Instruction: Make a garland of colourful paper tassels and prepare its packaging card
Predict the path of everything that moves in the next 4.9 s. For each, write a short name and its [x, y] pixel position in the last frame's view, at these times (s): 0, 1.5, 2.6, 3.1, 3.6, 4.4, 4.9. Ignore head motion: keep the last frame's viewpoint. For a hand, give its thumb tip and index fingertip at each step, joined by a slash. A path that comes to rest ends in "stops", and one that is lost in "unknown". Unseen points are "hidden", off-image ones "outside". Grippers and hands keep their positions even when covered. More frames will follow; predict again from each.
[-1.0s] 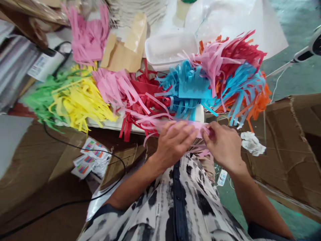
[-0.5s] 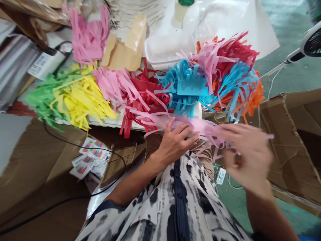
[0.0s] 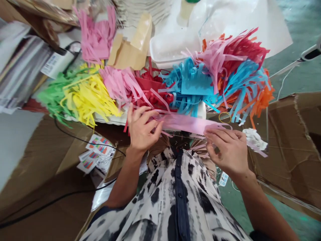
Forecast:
pink fringed paper tassel: [185, 124] [195, 128] [191, 127] [193, 126] [189, 125] [180, 124] [192, 124]
left hand: [163, 122]/[161, 125] [183, 124]/[187, 118] [174, 129]/[181, 129] [184, 127]/[189, 125] [178, 122]/[174, 123] [162, 124]/[168, 125] [188, 124]/[187, 125]
right hand: [208, 139]/[204, 134] [208, 132]/[210, 127] [207, 138]/[204, 134] [200, 131]/[200, 128] [203, 125]/[206, 127] [205, 131]/[200, 129] [198, 126]/[197, 126]

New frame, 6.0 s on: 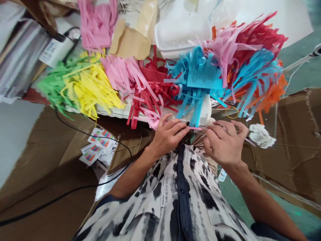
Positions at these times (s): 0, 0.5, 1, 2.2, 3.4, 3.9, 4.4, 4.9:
pink fringed paper tassel: [195, 129] [190, 134] [185, 150] [163, 120] [158, 116] [158, 126] [159, 130] [164, 129]
left hand: [185, 132]/[191, 130] [189, 136]/[190, 135] [197, 144]/[194, 141] [168, 108]/[163, 107] [165, 110]/[166, 112] [173, 121]/[174, 120] [175, 124]/[176, 123] [180, 127]/[171, 115]
right hand: [205, 133]/[201, 131] [198, 134]/[193, 134] [203, 135]/[198, 134] [168, 85]/[166, 86] [167, 112]/[170, 106] [176, 116]/[181, 115] [177, 121]/[183, 121] [181, 126]/[179, 114]

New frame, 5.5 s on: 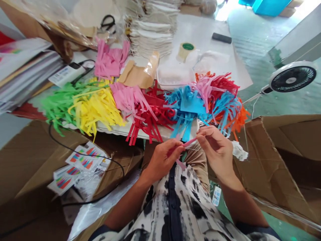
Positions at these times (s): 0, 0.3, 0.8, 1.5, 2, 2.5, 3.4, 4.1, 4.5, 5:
pink fringed paper tassel: [187, 145] [189, 135] [204, 83] [188, 89] stops
yellow fringed paper sheet: hidden hidden hidden hidden hidden hidden hidden [87, 96] [93, 96] [95, 99]
stack of yellow fringed paper: [98, 107] [98, 107] [98, 107] [102, 108] [92, 111] [94, 113] [92, 107] [91, 103] [93, 101] [94, 102]
left hand: [183, 147]/[184, 150] [186, 144]/[185, 151] [119, 109]/[124, 112] [103, 128]/[108, 121] [45, 106]/[45, 99] [56, 104]/[47, 103] [58, 91]/[49, 84] [75, 99]/[59, 89] [82, 98]/[74, 89] [76, 99]/[83, 97]
right hand: [198, 137]/[196, 136] [202, 121]/[196, 124] [204, 98]/[198, 91] [97, 86]/[108, 93] [96, 92]/[94, 95] [101, 111]/[102, 112] [112, 110]/[115, 113] [95, 88]/[103, 92] [150, 108]/[145, 101] unknown

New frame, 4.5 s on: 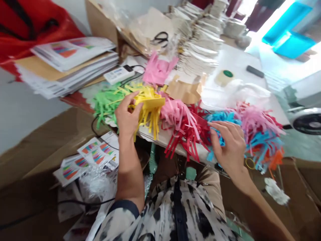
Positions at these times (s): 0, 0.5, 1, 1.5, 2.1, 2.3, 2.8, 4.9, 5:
yellow fringed paper sheet: [151, 103] [152, 106] [152, 106] [144, 106] [146, 108] [148, 109] [147, 107] [266, 163] [273, 181]
stack of yellow fringed paper: [148, 107] [148, 107] [147, 105] [143, 102] [144, 103] [145, 103] [148, 110] stops
left hand: [143, 103]/[139, 94] [138, 103]/[142, 102] [148, 108]/[146, 109] [143, 108]/[137, 102] [141, 108]/[142, 110] [144, 110]/[147, 113] [146, 111]/[149, 114] [210, 158]/[209, 153] [282, 197]/[267, 185]

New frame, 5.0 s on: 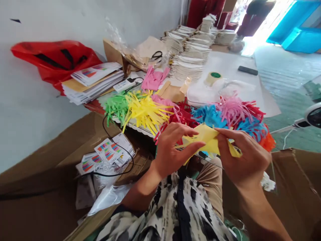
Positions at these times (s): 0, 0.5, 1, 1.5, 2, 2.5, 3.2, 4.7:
yellow fringed paper sheet: [207, 138] [216, 181] [209, 162] [215, 150] [214, 153] [214, 152] [214, 153] [221, 154]
left hand: [205, 144]/[200, 139] [234, 173]/[218, 167] [198, 145]/[201, 132] [210, 163]/[216, 159] [205, 150]/[205, 153] [205, 144]/[201, 146] [204, 144]/[201, 144] [213, 156]/[214, 155]
right hand: [220, 139]/[213, 131] [234, 166]/[216, 149] [223, 154]/[225, 156] [220, 161]/[220, 149] [229, 161]/[226, 159] [224, 157]/[227, 159] [226, 155]/[228, 159] [228, 170]/[226, 166]

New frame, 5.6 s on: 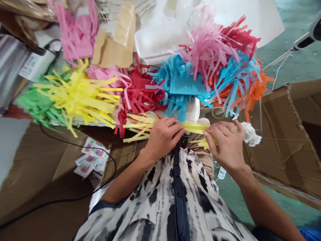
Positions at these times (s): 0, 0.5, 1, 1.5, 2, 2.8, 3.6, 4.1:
yellow fringed paper sheet: [193, 127] [193, 126] [196, 126] [192, 127] [194, 126] [193, 124] [202, 127] [196, 125]
left hand: [186, 130]/[184, 130] [183, 124]/[179, 126] [190, 128]/[191, 129] [182, 132]/[190, 133] [184, 130]/[186, 130] [181, 120]/[176, 122] [185, 127]/[189, 126] [190, 124]/[186, 123]
right hand: [206, 132]/[206, 133] [205, 126]/[210, 128] [203, 132]/[196, 131] [204, 140]/[199, 134] [203, 132]/[199, 131] [207, 125]/[210, 128] [216, 134]/[212, 131] [205, 126]/[205, 127]

